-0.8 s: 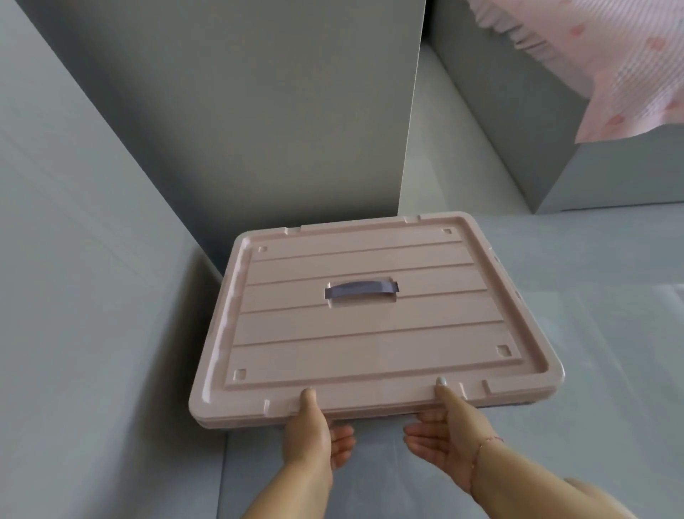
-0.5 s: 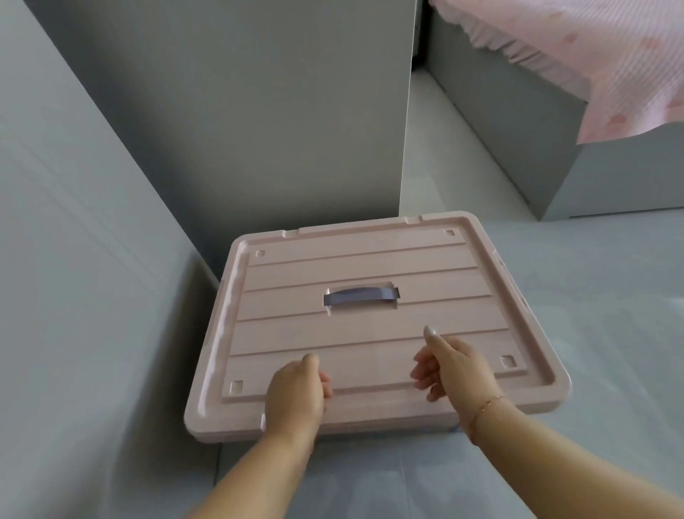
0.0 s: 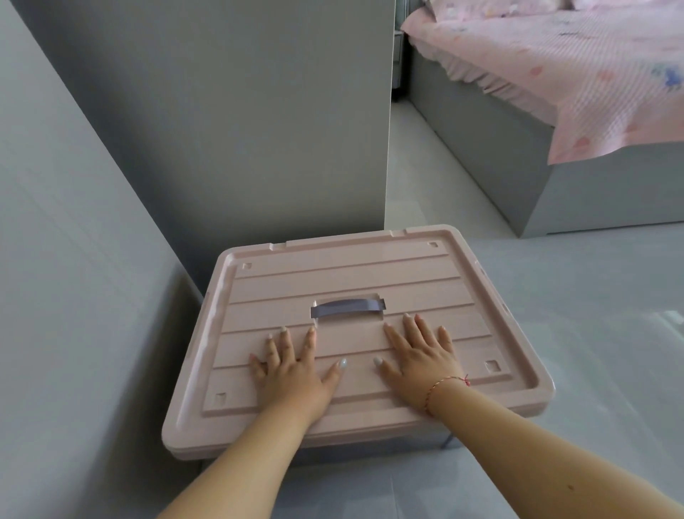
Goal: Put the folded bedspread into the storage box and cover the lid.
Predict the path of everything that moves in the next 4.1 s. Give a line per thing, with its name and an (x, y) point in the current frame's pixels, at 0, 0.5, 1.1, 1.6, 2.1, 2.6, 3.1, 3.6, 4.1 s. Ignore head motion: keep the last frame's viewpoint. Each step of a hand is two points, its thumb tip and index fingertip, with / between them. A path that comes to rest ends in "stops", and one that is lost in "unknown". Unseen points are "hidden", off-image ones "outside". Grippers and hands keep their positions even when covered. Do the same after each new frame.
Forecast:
pink storage box lid: (355, 332) (356, 330) (354, 328) (354, 329) (353, 328) (352, 328) (351, 328) (351, 326) (349, 313)
left hand: (338, 358)/(308, 323) (306, 320)/(284, 306) (230, 316)/(192, 313) (246, 314)/(210, 326) (244, 314)/(194, 331) (214, 317)/(194, 339) (207, 323)/(197, 339) (207, 322)/(202, 339) (213, 311)/(209, 327)
right hand: (377, 353)/(387, 317) (460, 291)/(477, 283) (478, 291)/(495, 309) (474, 287)/(503, 305) (467, 294)/(486, 312) (483, 289)/(506, 303) (487, 287)/(510, 296) (484, 283)/(504, 290) (476, 273)/(496, 277)

